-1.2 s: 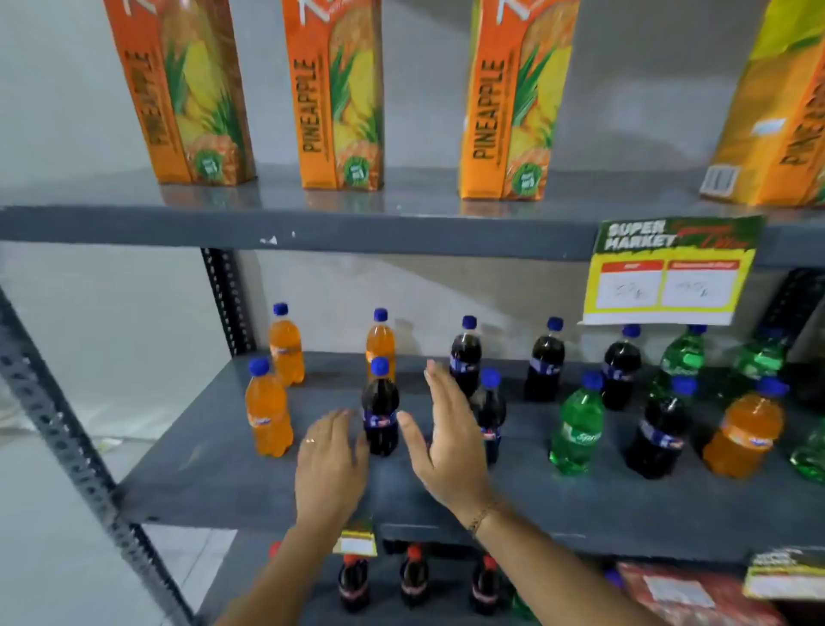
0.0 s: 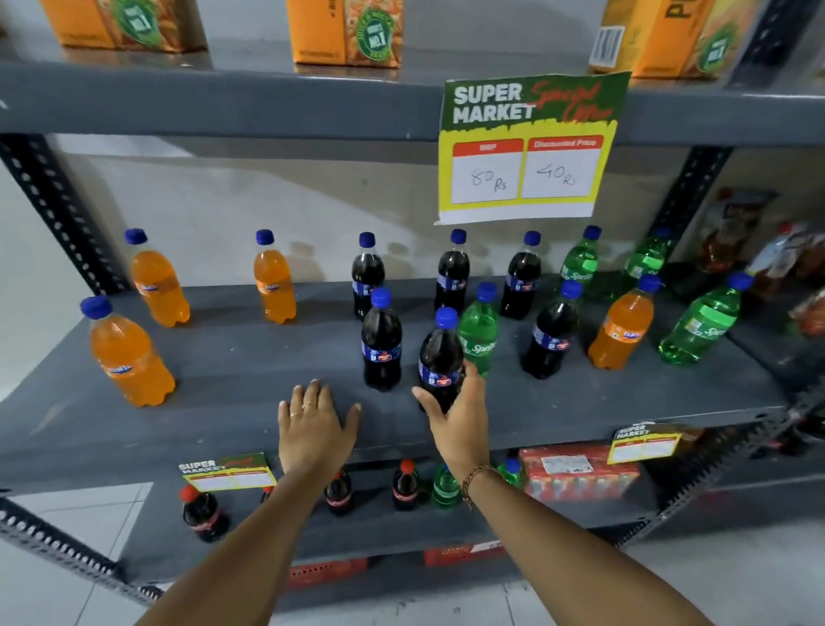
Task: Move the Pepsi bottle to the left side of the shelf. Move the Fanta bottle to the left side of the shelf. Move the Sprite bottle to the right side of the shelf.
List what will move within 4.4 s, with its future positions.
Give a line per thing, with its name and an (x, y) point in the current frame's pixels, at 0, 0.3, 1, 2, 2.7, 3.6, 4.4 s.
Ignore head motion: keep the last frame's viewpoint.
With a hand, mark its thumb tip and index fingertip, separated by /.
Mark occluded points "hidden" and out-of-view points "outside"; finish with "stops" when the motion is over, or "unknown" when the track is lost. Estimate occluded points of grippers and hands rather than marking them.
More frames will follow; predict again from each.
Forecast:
orange Fanta bottle: (624, 327) (624, 327) (625, 331) (312, 350) (282, 345) stops
green Sprite bottle: (478, 332) (478, 332) (478, 332) (478, 332) (478, 332) (516, 361) (637, 325)
left hand: (354, 402)/(321, 378) (357, 400)/(321, 378) (356, 403)/(321, 386) (269, 415)/(240, 396) (263, 423)/(249, 416) (378, 415)/(343, 384) (379, 414)/(342, 386)
right hand: (415, 384)/(451, 356) (532, 363)/(539, 374) (592, 353)/(617, 340) (284, 383)/(319, 350) (291, 379)/(326, 356) (489, 372)/(526, 355) (611, 337)/(654, 331)

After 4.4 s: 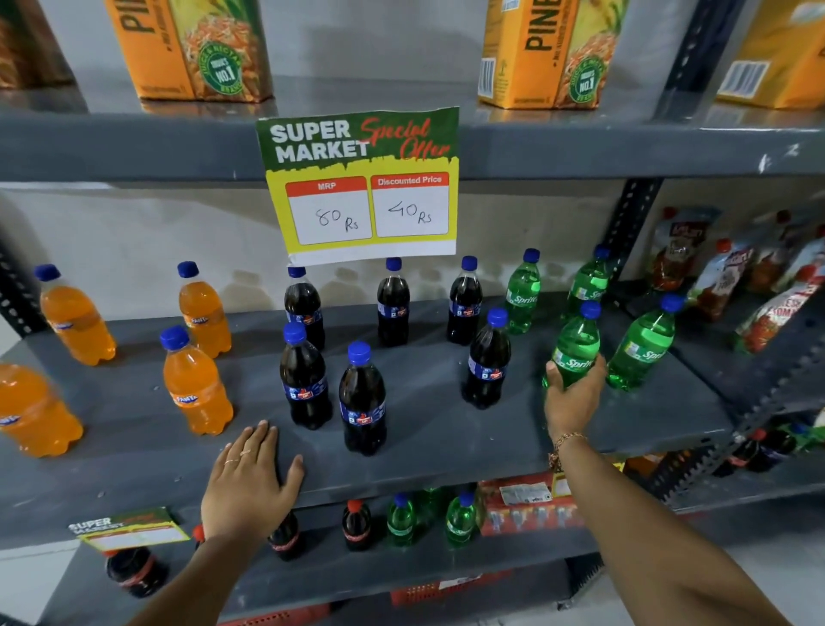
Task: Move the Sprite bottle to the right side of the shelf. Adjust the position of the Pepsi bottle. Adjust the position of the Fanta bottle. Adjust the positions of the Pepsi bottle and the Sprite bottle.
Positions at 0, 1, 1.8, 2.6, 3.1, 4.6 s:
Pepsi bottle with blue cap: (362, 401) (397, 375) (408, 368) stops
orange Fanta bottle: (196, 385) (196, 385) (196, 385) (190, 386) (177, 390) (188, 393)
left hand: (298, 456)/(267, 425) (302, 452)/(270, 421) (324, 411)/(294, 399) (63, 444)/outside (46, 443)/(14, 428) (506, 380)/(459, 341)
right hand: (549, 362)/(593, 355) (379, 414)/(402, 381) (391, 405)/(417, 381) (168, 440)/(215, 384) (172, 435)/(202, 400) (548, 385)/(572, 370)

